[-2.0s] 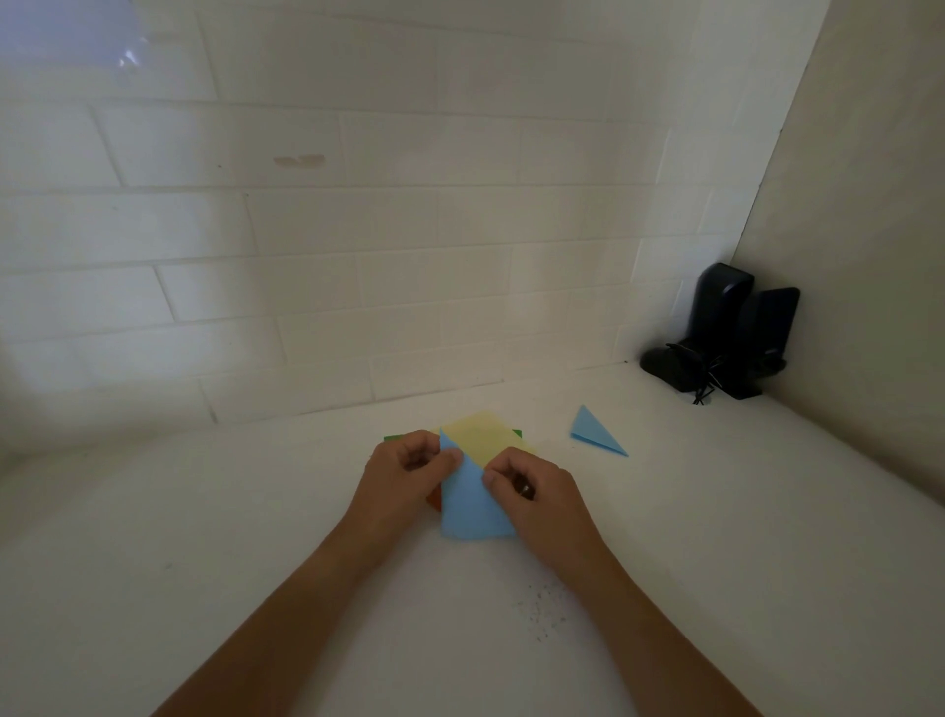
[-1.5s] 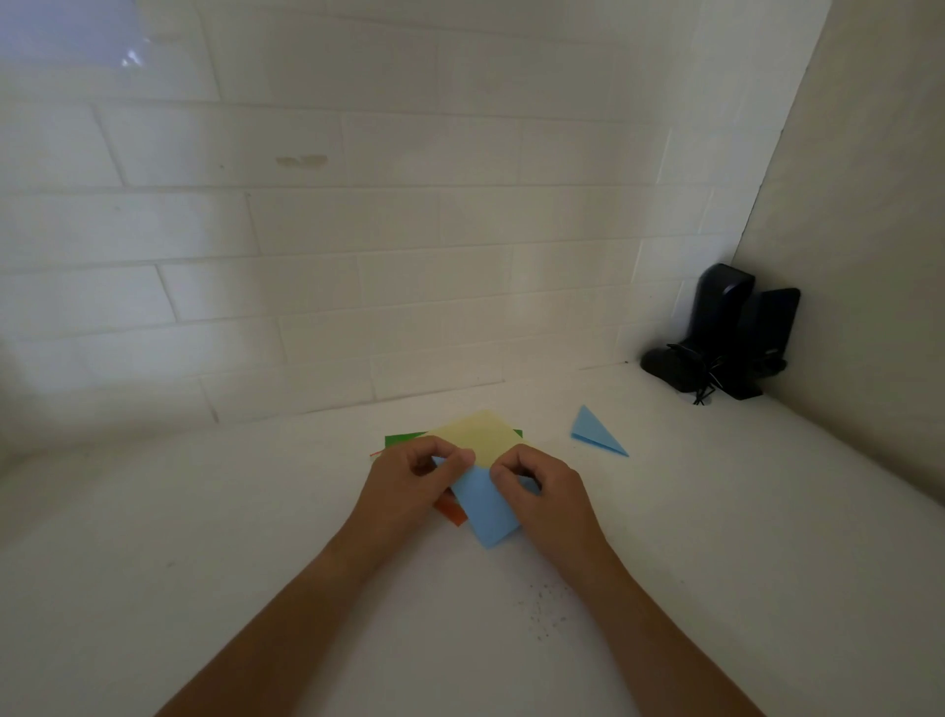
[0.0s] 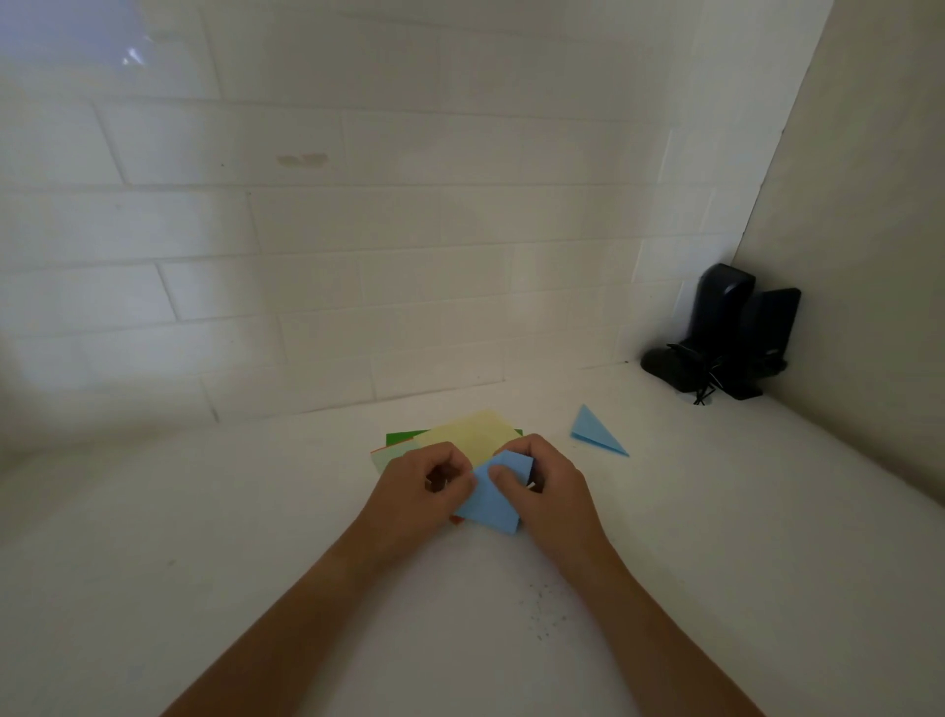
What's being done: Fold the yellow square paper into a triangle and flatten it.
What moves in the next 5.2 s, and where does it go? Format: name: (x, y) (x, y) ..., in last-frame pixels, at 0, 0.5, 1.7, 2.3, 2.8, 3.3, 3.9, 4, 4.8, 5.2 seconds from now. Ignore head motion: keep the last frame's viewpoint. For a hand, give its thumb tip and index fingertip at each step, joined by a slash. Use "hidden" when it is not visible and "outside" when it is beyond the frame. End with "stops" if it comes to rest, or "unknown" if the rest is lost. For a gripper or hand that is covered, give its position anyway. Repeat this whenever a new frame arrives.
blue folded paper: (495, 494) (465, 496) (482, 479) (488, 489) (480, 507) (476, 511) (474, 513) (474, 512) (469, 514) (466, 506)
left hand: (466, 475)/(467, 484) (462, 454)/(461, 462) (450, 458)/(460, 454) (459, 456)/(449, 449) (469, 453)/(466, 456) (467, 453)/(471, 465) (470, 455)/(473, 472) (468, 455)/(469, 471) stops
right hand: (495, 466)/(501, 461) (473, 488)/(484, 449) (505, 467)/(493, 457) (521, 478)/(495, 471) (480, 471)/(484, 490) (482, 472)/(489, 500) (480, 475)/(496, 502) (479, 475)/(492, 502) stops

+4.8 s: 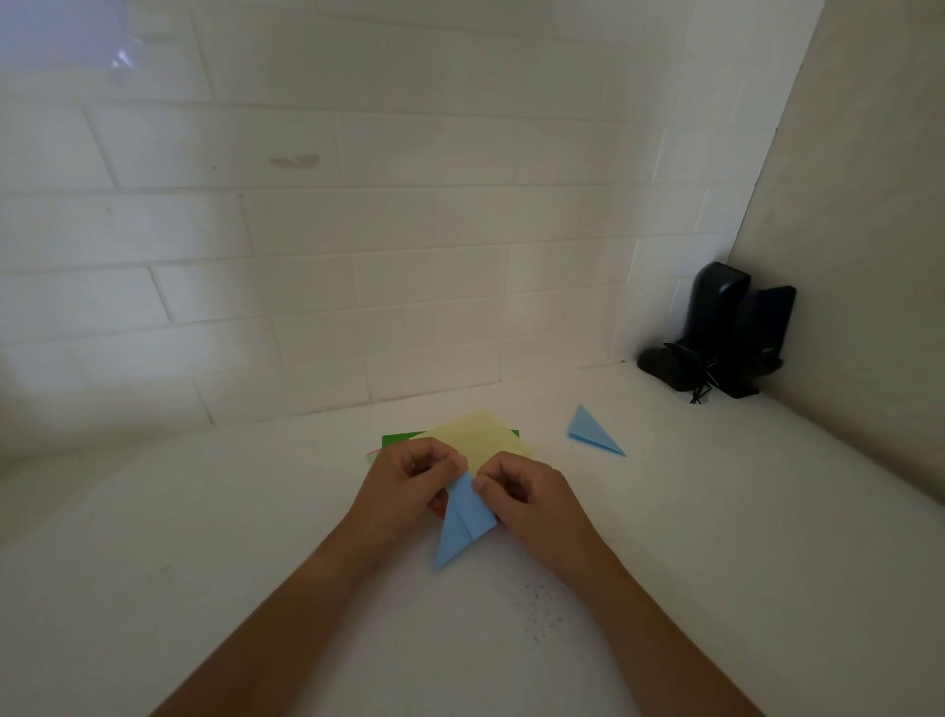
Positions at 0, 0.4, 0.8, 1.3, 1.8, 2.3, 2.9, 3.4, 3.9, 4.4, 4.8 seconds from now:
blue folded paper: (465, 516) (462, 507) (452, 490) (470, 507) (486, 507) (486, 506) (488, 515) (482, 517) (487, 513) (480, 510) (486, 494)
left hand: (458, 459)/(461, 474) (462, 458)/(462, 478) (448, 446)/(447, 466) (466, 457)/(470, 475) (469, 469)/(454, 468) (475, 468)/(473, 467) (473, 464)/(475, 476) (464, 460)/(469, 474) (475, 474)/(473, 475) (460, 460)/(460, 476) (475, 480)/(471, 471)
right hand: (478, 479)/(485, 498) (479, 476)/(485, 496) (482, 480)/(489, 500) (480, 472)/(486, 491) (492, 467)/(491, 481) (491, 462)/(488, 478) (480, 468)/(488, 486) (482, 470)/(486, 488) (488, 468)/(493, 485) (482, 471)/(486, 489) (495, 463)/(495, 472)

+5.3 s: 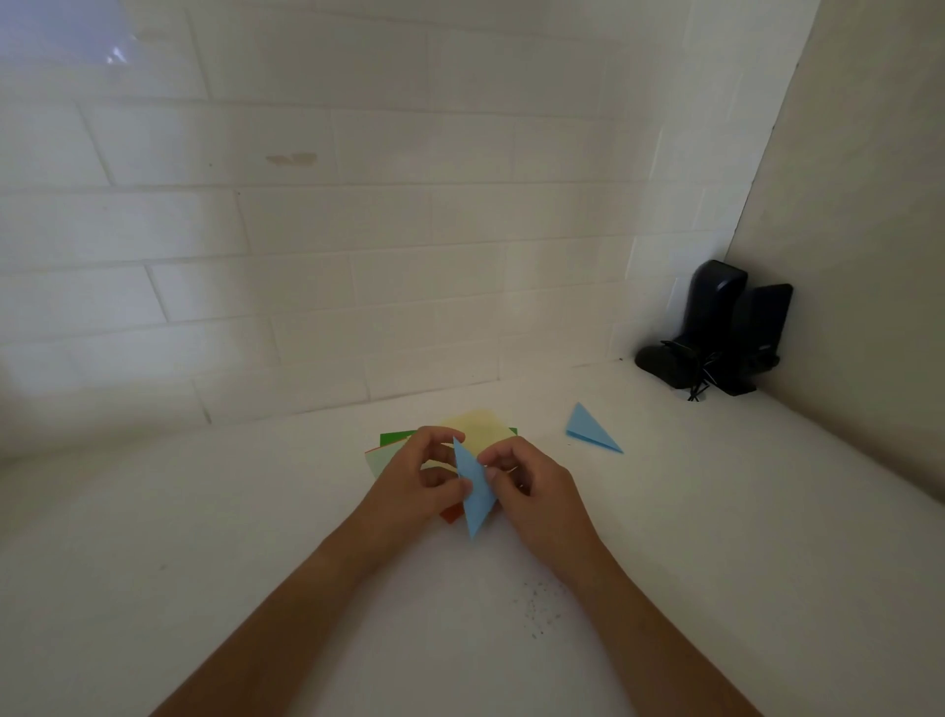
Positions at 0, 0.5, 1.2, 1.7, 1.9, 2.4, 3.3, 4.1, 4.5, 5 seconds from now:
blue folded paper: (475, 489) (465, 485) (470, 504) (470, 506) (475, 512) (486, 512) (488, 509) (489, 506) (487, 505) (479, 490)
left hand: (462, 484)/(463, 442) (450, 477)/(451, 451) (449, 471)/(464, 458) (450, 456)/(460, 455) (460, 455)/(456, 462) (453, 468)/(456, 470) (436, 466)/(452, 466) (459, 462)/(465, 471) (461, 468)/(463, 480) (445, 455)/(452, 472)
right hand: (493, 469)/(482, 465) (475, 466)/(479, 461) (498, 464)/(483, 468) (477, 473)/(479, 465) (470, 476)/(476, 467) (480, 470)/(487, 456) (490, 458)/(469, 468) (486, 465)/(484, 456) (486, 466)/(490, 485) (489, 458)/(503, 486)

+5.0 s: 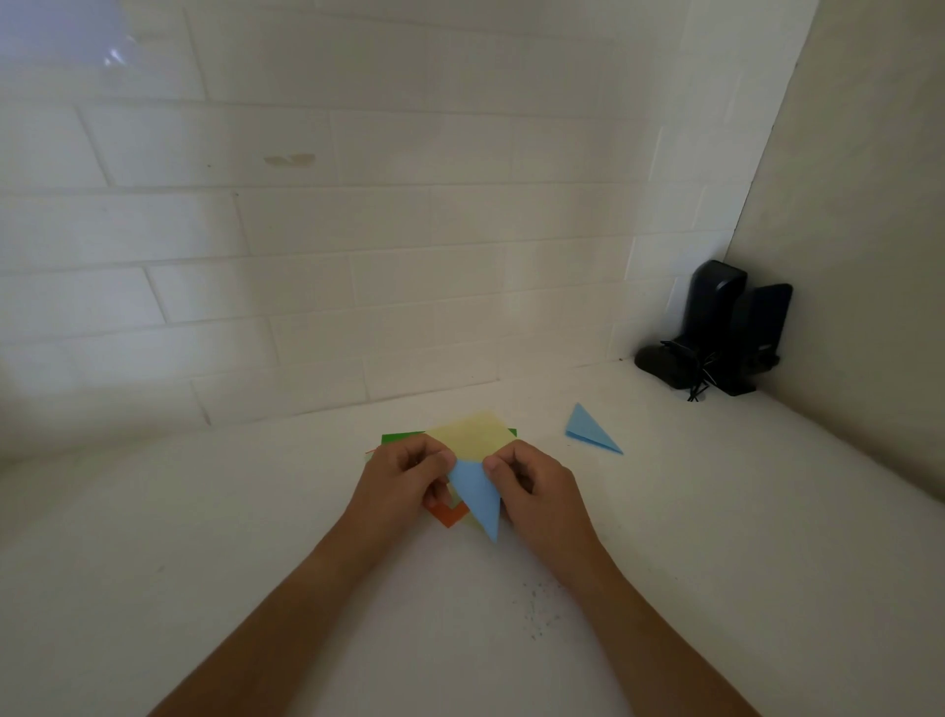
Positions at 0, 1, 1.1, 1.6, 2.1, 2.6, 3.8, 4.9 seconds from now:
blue folded paper: (478, 491) (468, 474) (467, 480) (474, 500) (479, 507) (471, 500) (456, 474) (476, 463)
left hand: (445, 456)/(451, 473) (436, 452)/(435, 465) (442, 453)/(440, 467) (457, 456)/(454, 470) (462, 462)/(464, 475) (464, 461)/(466, 475) (447, 448)/(446, 457) (467, 466)/(461, 485)
right hand: (489, 459)/(502, 487) (511, 447)/(494, 479) (487, 460)/(493, 488) (479, 469)/(485, 484) (478, 469)/(485, 488) (478, 466)/(489, 486) (493, 460)/(500, 480) (500, 457)/(504, 474)

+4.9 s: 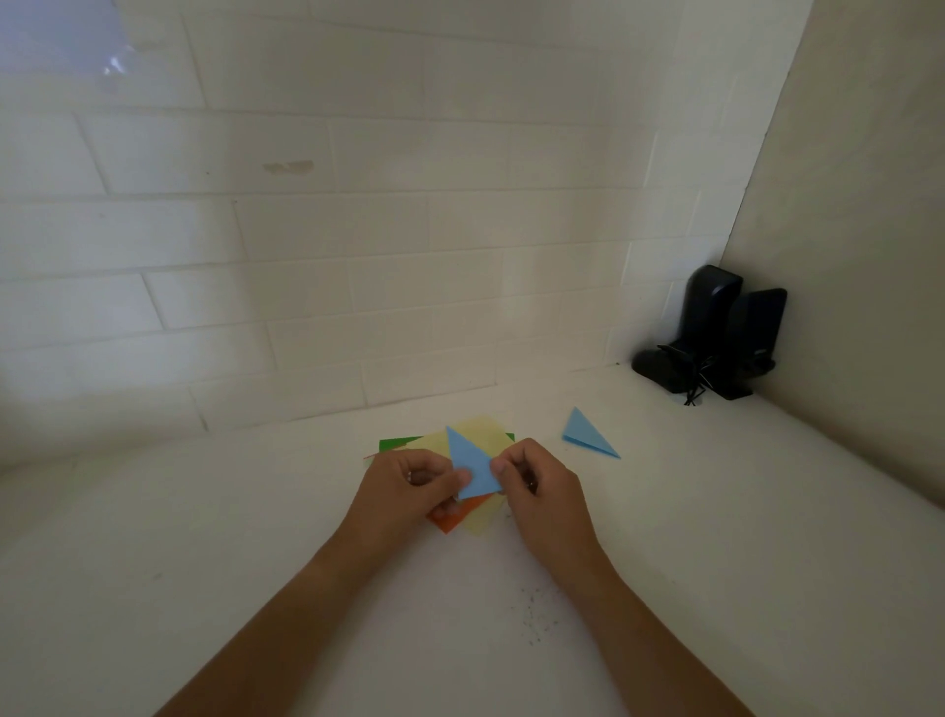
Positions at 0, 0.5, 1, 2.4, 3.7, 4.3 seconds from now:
blue folded paper: (474, 469) (465, 466) (561, 430) (613, 452) stops
yellow square paper: (481, 438) (481, 438) (481, 438) (461, 464) (457, 502) (462, 504)
left hand: (465, 471)/(459, 490) (451, 466)/(445, 480) (463, 500)/(459, 462) (425, 441)/(418, 453) (450, 440)/(443, 451) (453, 457)/(436, 448)
right hand: (498, 462)/(502, 479) (498, 470)/(495, 469) (546, 463)/(542, 434) (501, 451)/(522, 431) (480, 500)/(453, 463) (467, 483)/(479, 459)

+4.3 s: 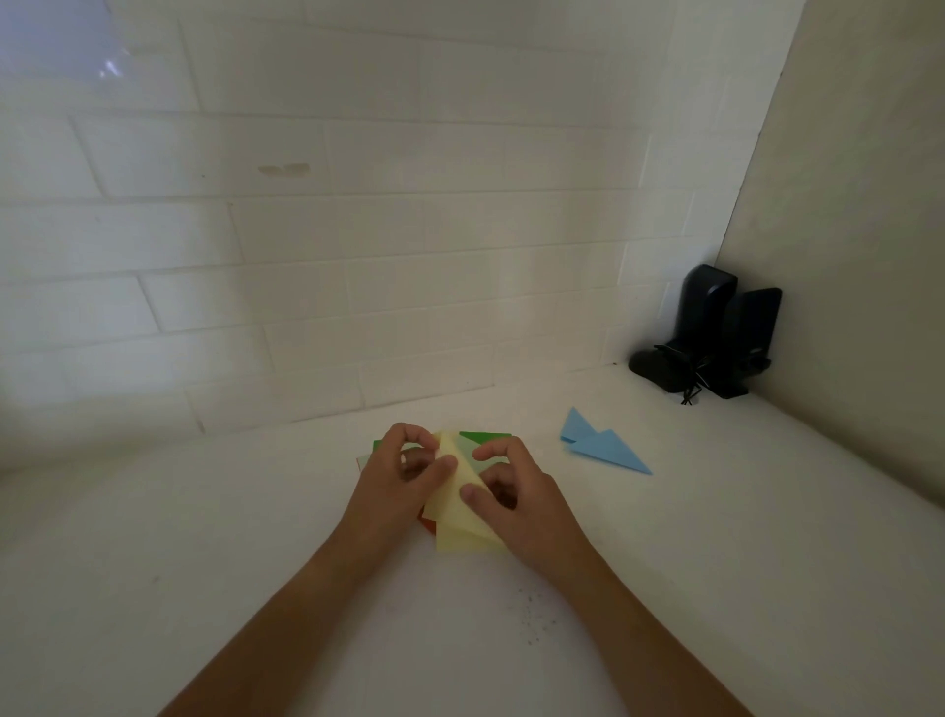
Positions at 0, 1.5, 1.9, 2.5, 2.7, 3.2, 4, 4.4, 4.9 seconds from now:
yellow square paper: (459, 504) (459, 543) (463, 543) (454, 506) (456, 507) (453, 511) (459, 519) (463, 519) (467, 512)
left hand: (450, 457)/(433, 449) (474, 470)/(480, 467) (477, 477)/(460, 461) (467, 471)/(460, 457) (462, 470)/(466, 460) (458, 472)/(468, 460) (460, 483)/(479, 459) (462, 481)/(480, 461) (466, 475)/(474, 461)
right hand: (464, 483)/(476, 460) (471, 462)/(468, 476) (482, 467)/(478, 479) (491, 458)/(487, 476) (495, 458)/(486, 473) (495, 453)/(498, 482) (495, 451)/(502, 484) (499, 448)/(506, 484) (513, 442)/(513, 482)

